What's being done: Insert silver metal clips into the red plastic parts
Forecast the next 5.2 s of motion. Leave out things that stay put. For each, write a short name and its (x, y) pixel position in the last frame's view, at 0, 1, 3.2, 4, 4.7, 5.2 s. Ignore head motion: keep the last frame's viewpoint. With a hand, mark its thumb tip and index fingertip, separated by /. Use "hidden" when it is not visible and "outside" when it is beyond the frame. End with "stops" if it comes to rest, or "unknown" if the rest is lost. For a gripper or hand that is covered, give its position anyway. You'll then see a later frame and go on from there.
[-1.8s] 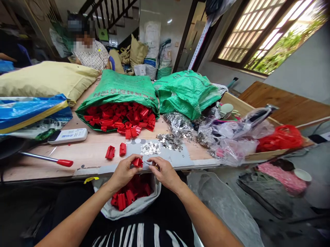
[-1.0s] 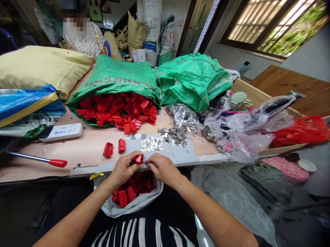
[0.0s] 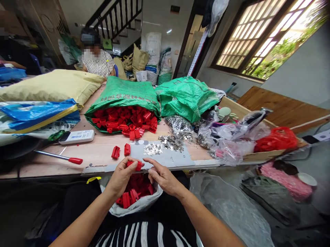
red plastic part: (127, 150) (127, 150) (135, 154) (139, 161) (141, 164) (142, 168)
small yellow-handled screwdriver: hidden hidden hidden (155, 159) (157, 164) (155, 167)
left hand: (138, 162)/(137, 163) (137, 165)/(139, 164) (136, 150)/(135, 147) (136, 158)/(140, 152) (143, 168)/(141, 159) (145, 171)/(145, 162)

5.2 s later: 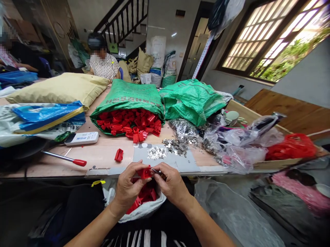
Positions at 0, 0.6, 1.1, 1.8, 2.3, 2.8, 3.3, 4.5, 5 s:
red plastic part: (145, 173) (146, 173) (145, 176) (145, 174) (146, 176) (146, 176) (148, 179) (146, 174) (143, 173)
small yellow-handled screwdriver: (159, 173) (164, 174) (161, 173) (161, 173) (160, 173) (163, 171) (161, 174) (170, 162) (168, 155)
left hand: (148, 176)/(148, 168) (147, 177)/(146, 168) (148, 178)/(149, 170) (148, 177)/(148, 169) (149, 179)/(150, 170) (149, 179)/(149, 171) (152, 183)/(151, 175) (147, 178)/(143, 170) (145, 176)/(141, 168)
right hand: (154, 173)/(149, 173) (155, 173)/(156, 177) (153, 173)/(156, 176) (155, 173)/(157, 177) (156, 174)/(157, 178) (155, 172)/(157, 174) (153, 178)/(157, 177) (163, 163)/(162, 161) (167, 156)/(166, 156)

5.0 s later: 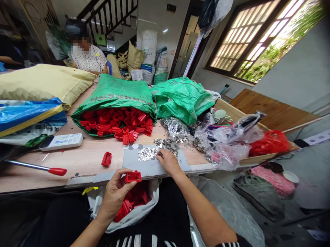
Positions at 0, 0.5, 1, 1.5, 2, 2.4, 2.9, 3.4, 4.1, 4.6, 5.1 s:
red plastic part: (133, 177) (132, 176) (134, 179) (135, 179) (134, 176) (132, 173) (132, 169) (133, 169) (130, 173) (130, 177) (134, 182)
small yellow-handled screwdriver: (160, 155) (161, 154) (150, 166) (151, 172) (148, 172) (146, 168) (142, 173) (141, 173) (143, 172) (139, 177) (142, 177)
left hand: (135, 181)/(131, 172) (135, 180)/(131, 170) (138, 181)/(137, 173) (139, 183)/(141, 172) (137, 179)/(135, 165) (137, 178)/(137, 166) (135, 174)/(139, 164) (134, 174)/(138, 164) (135, 178)/(135, 169) (128, 174)/(130, 173) (131, 178)/(133, 177)
right hand: (158, 156)/(158, 157) (161, 156)/(159, 155) (142, 170)/(145, 170) (142, 175)/(144, 171) (142, 176)/(142, 172) (147, 173)/(142, 170) (144, 175)/(140, 174) (144, 175)/(140, 175) (144, 174)/(140, 173) (139, 185)/(133, 173) (143, 181)/(136, 179)

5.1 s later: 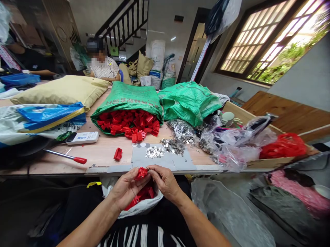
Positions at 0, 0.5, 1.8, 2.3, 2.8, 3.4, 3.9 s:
red plastic part: (118, 154) (118, 154) (133, 158) (130, 165) (136, 170) (137, 175) (138, 175)
small yellow-handled screwdriver: (148, 169) (157, 165) (182, 154) (165, 158) (154, 171) (151, 170) (154, 171)
left hand: (139, 170)/(141, 169) (133, 169)/(131, 169) (133, 161)/(131, 150) (136, 165)/(134, 154) (142, 175)/(140, 162) (143, 178)/(142, 166) (143, 180)/(142, 169)
right hand: (149, 172)/(143, 170) (157, 166)/(154, 165) (179, 152)/(178, 151) (159, 158)/(159, 159) (148, 171)/(145, 171) (146, 172)/(142, 173) (146, 173)/(146, 173)

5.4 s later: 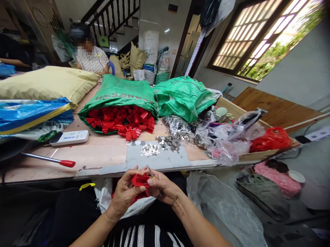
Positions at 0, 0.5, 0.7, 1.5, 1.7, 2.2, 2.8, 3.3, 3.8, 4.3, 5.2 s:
red plastic part: (141, 180) (132, 171) (131, 170) (131, 171) (133, 173) (134, 175) (135, 177) (135, 173) (130, 164) stops
small yellow-handled screwdriver: (152, 174) (165, 153) (162, 151) (165, 153) (158, 161) (150, 168) (150, 169) (150, 163) (145, 169) (140, 169) (141, 165)
left hand: (146, 185)/(143, 176) (135, 174)/(132, 167) (135, 173)/(132, 166) (136, 175)/(133, 166) (139, 176)/(136, 167) (140, 178)/(137, 169) (140, 179)/(139, 169) (140, 177)/(138, 167) (134, 169)/(136, 159) (134, 169)/(137, 159) (133, 170)/(135, 162)
right hand: (148, 181)/(142, 176) (162, 153)/(161, 153) (161, 152)/(160, 152) (160, 153)/(160, 154) (151, 161)/(153, 163) (141, 170)/(144, 172) (141, 172)/(143, 171) (146, 165)/(145, 166) (143, 170)/(141, 169) (142, 170)/(138, 169) (143, 168)/(139, 166)

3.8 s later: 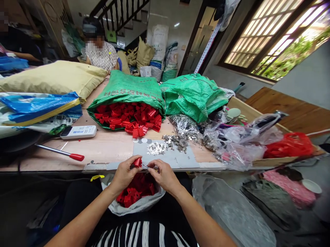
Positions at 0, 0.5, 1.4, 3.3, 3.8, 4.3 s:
handful of red plastic parts: (139, 130) (139, 130) (139, 130) (139, 130) (139, 127) (132, 136)
left hand: (140, 167)/(142, 158) (141, 167)/(144, 158) (140, 168)/(142, 160) (146, 138)/(143, 127) (145, 133)/(146, 126) (136, 139)/(135, 133)
right hand: (150, 169)/(147, 168) (148, 169)/(145, 168) (149, 167)/(146, 165) (169, 180)/(162, 176) unknown

